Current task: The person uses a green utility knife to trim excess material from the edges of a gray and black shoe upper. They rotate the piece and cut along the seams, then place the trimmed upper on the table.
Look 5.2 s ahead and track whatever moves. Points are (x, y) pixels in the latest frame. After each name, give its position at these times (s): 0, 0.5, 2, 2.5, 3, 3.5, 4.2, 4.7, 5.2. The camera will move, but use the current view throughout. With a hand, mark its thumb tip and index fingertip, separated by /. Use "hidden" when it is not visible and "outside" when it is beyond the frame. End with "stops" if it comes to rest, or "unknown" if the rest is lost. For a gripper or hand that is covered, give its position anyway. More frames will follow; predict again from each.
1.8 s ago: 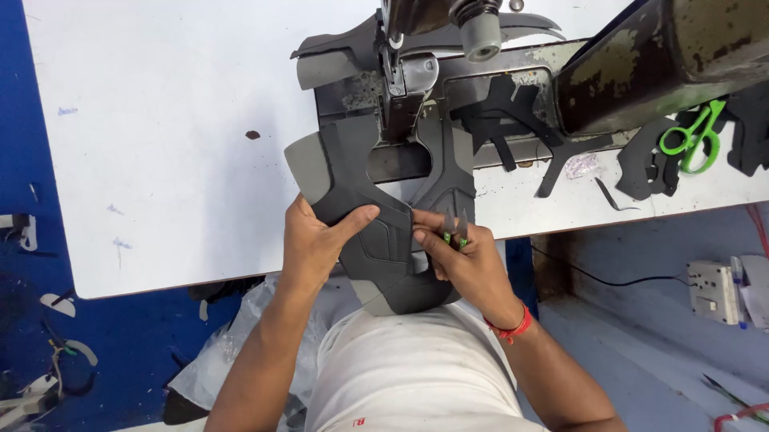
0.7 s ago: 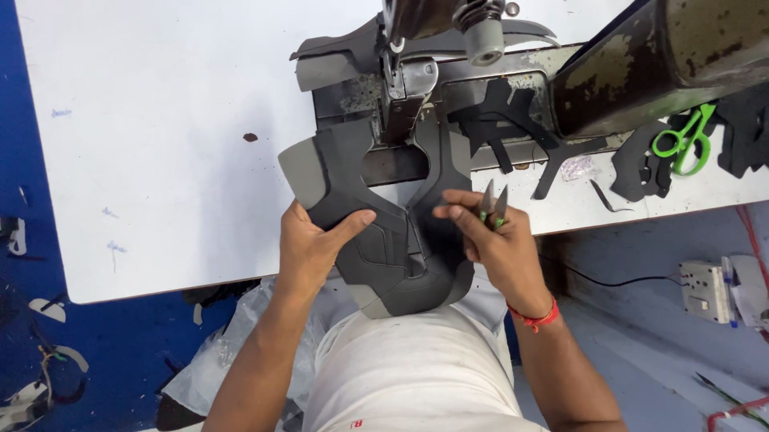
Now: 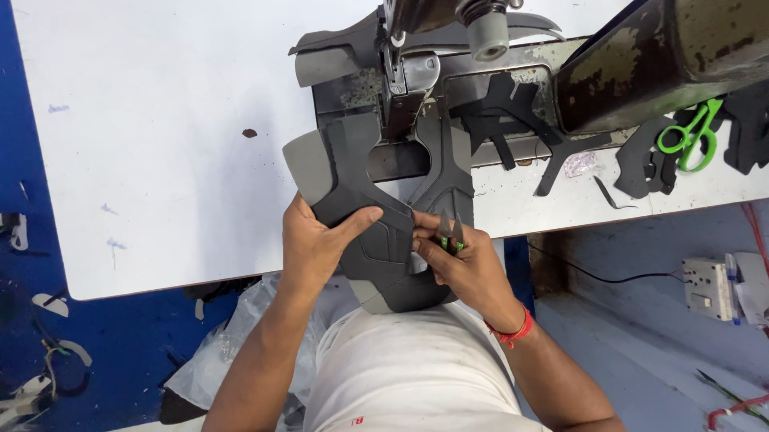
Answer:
gray and black shoe upper: (382, 230) (385, 225) (395, 219) (422, 218) (418, 214) (408, 203) (396, 219) (390, 228) (391, 230)
green thread snips: (452, 236) (452, 224) (471, 222) (505, 240) (501, 228) (486, 197) (453, 206) (436, 202) (480, 193)
left hand: (376, 209)/(357, 189) (382, 221)/(364, 197) (382, 215)/(373, 203) (423, 199)/(411, 170) (416, 191)/(405, 173) (393, 161)/(393, 156) (374, 198)/(366, 184) (363, 204)/(358, 196) (363, 205)/(360, 199)
right hand: (420, 243)/(412, 216) (411, 234)/(407, 216) (425, 232)/(424, 227) (455, 230)/(463, 219) (451, 228)/(456, 217) (439, 203)/(440, 201) (414, 212)/(414, 207) (400, 215)/(401, 211) (450, 184)/(430, 194)

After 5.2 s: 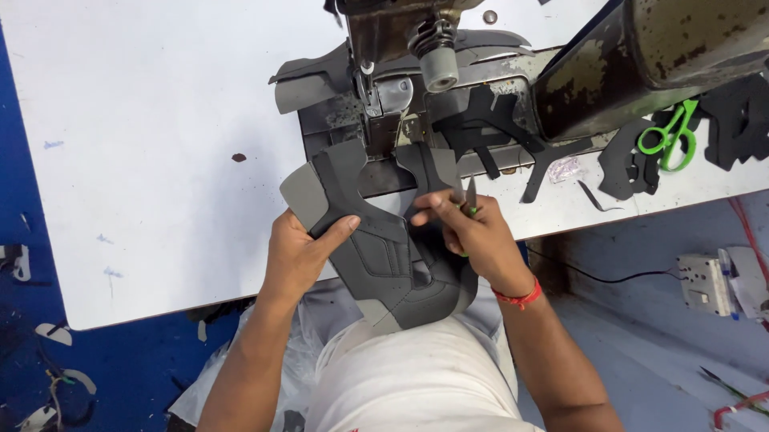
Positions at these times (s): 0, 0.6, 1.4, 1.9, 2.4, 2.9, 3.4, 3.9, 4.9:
green thread snips: (467, 204) (493, 205) (520, 215) (514, 211) (449, 230) (448, 230) (449, 228) (451, 228) (568, 208)
left hand: (353, 221)/(351, 215) (350, 225)/(345, 216) (347, 221)/(341, 212) (348, 222)/(344, 218) (352, 222)/(349, 212) (356, 221)/(350, 212) (303, 203)/(321, 230) (362, 222)/(357, 217) (364, 223)/(359, 215)
right hand: (437, 197)/(419, 207) (459, 211)/(473, 196) (479, 224)/(492, 206) (470, 217)/(481, 195) (416, 232)/(408, 213) (409, 235)/(401, 219) (408, 234)/(407, 222) (409, 233)/(408, 220) (547, 187)/(530, 179)

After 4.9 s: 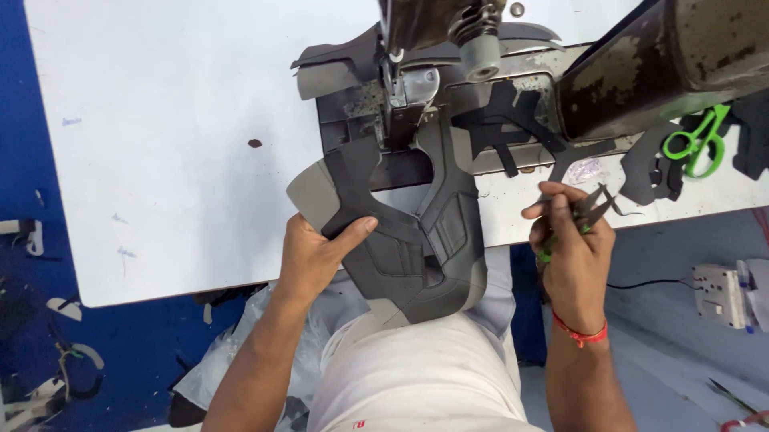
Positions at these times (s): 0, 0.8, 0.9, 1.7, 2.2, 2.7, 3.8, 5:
gray and black shoe upper: (399, 238) (394, 238) (399, 231) (441, 255) (435, 241) (418, 223) (395, 198) (360, 170)
green thread snips: (579, 220) (458, 230) (469, 231) (522, 267) (519, 255) (496, 236) (474, 206) (448, 142)
left hand: (370, 223)/(365, 215) (380, 237)/(376, 223) (386, 235)/(381, 217) (441, 223)/(427, 205) (421, 196)/(412, 180) (391, 157)/(382, 164) (380, 143)/(358, 109) (362, 88)/(371, 77)
right hand: (559, 196)/(542, 187) (416, 245)/(417, 234) (425, 241)/(428, 237) (472, 257)/(479, 246) (465, 251)/(471, 241) (447, 237)/(450, 232) (428, 209)/(433, 205) (403, 153)/(412, 162)

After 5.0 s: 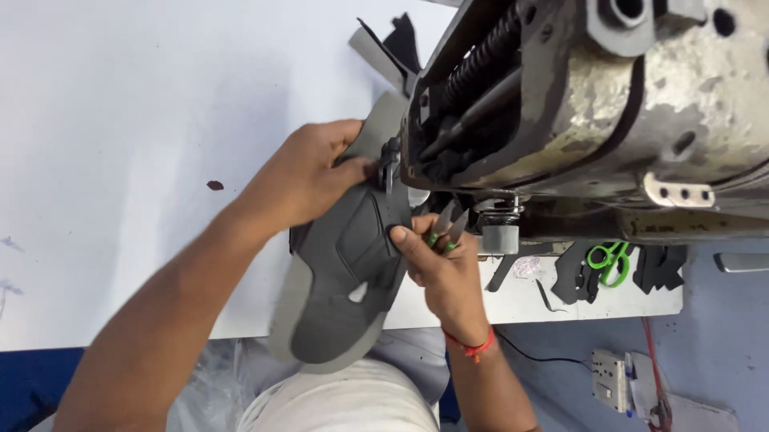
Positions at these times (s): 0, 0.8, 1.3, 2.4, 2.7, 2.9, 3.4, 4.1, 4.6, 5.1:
gray and black shoe upper: (354, 246) (344, 261) (348, 257) (358, 244) (397, 260) (389, 249) (396, 231) stops
gray and black shoe upper: (390, 54) (390, 54) (390, 54) (390, 54) (390, 54) (390, 54) (390, 54) (390, 54) (280, 150) (84, 151)
green thread snips: (446, 230) (446, 232) (446, 243) (440, 277) (531, 310) (525, 302) (504, 294) (576, 296) (515, 338) (355, 323)
left hand: (373, 168)/(381, 155) (389, 216)/(366, 167) (390, 218)/(368, 167) (371, 185)/(348, 128) (364, 191)/(330, 149) (363, 184)/(334, 145) (361, 179)/(324, 136) (316, 327)/(318, 314) (286, 202)/(284, 215) (194, 254)/(113, 223)
right hand: (400, 233)/(407, 242) (405, 230)/(399, 247) (406, 234)/(395, 242) (412, 262)/(428, 241) (489, 275)/(543, 243) (489, 274)/(531, 232) (467, 271)/(506, 232) (614, 291)/(560, 249) (548, 338)/(503, 300) (312, 320)/(345, 293)

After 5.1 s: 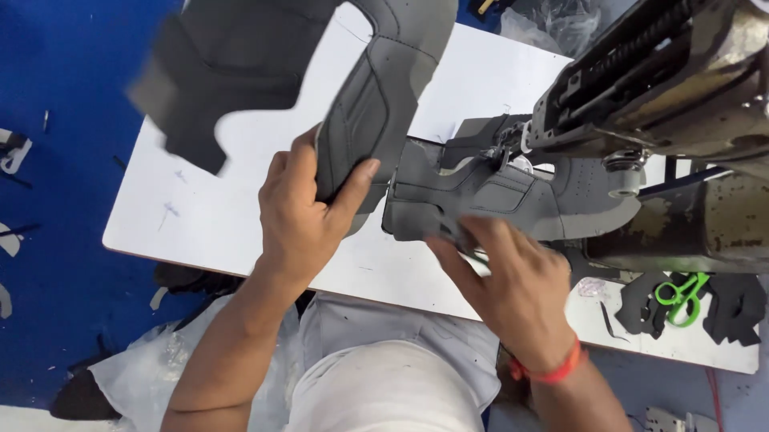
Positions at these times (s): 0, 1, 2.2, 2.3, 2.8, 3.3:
gray and black shoe upper: (511, 192) (520, 197) (493, 161) (492, 157) (514, 163) (504, 160)
gray and black shoe upper: (318, 84) (373, 21) stops
green thread snips: (471, 250) (535, 298) hidden hidden (555, 214) (560, 212)
left hand: (372, 166)/(337, 127) (462, 204)/(453, 156) (470, 188)/(468, 152) (472, 182)/(471, 145) (485, 142)/(514, 126) (487, 196)/(475, 139)
right hand: (435, 242)/(469, 223) (513, 273)/(527, 264) (530, 184)/(533, 177) (530, 185)/(532, 173) (529, 193)/(531, 178) (536, 192)/(535, 178)

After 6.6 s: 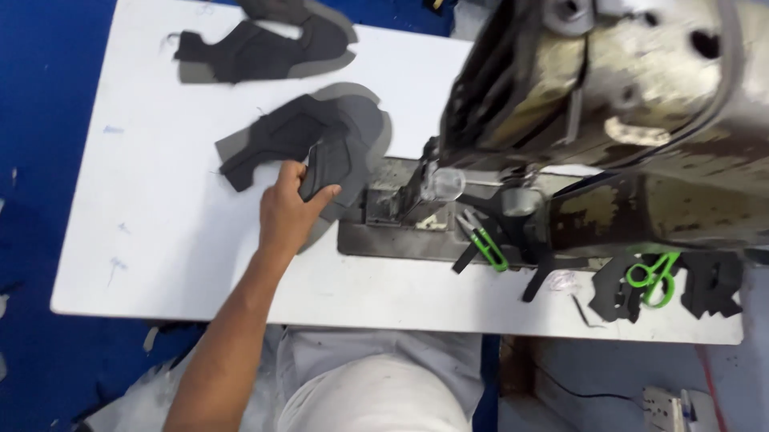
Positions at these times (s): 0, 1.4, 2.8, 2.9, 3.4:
gray and black shoe upper: (318, 144) (304, 198) (300, 200) (288, 210) (192, 206)
green thread snips: (483, 241) (394, 283) (324, 324) (329, 330) (360, 302)
left hand: (337, 192)/(307, 177) (309, 262)/(300, 232) (303, 262)/(295, 239) (282, 271)/(282, 244) (202, 261)/(184, 241)

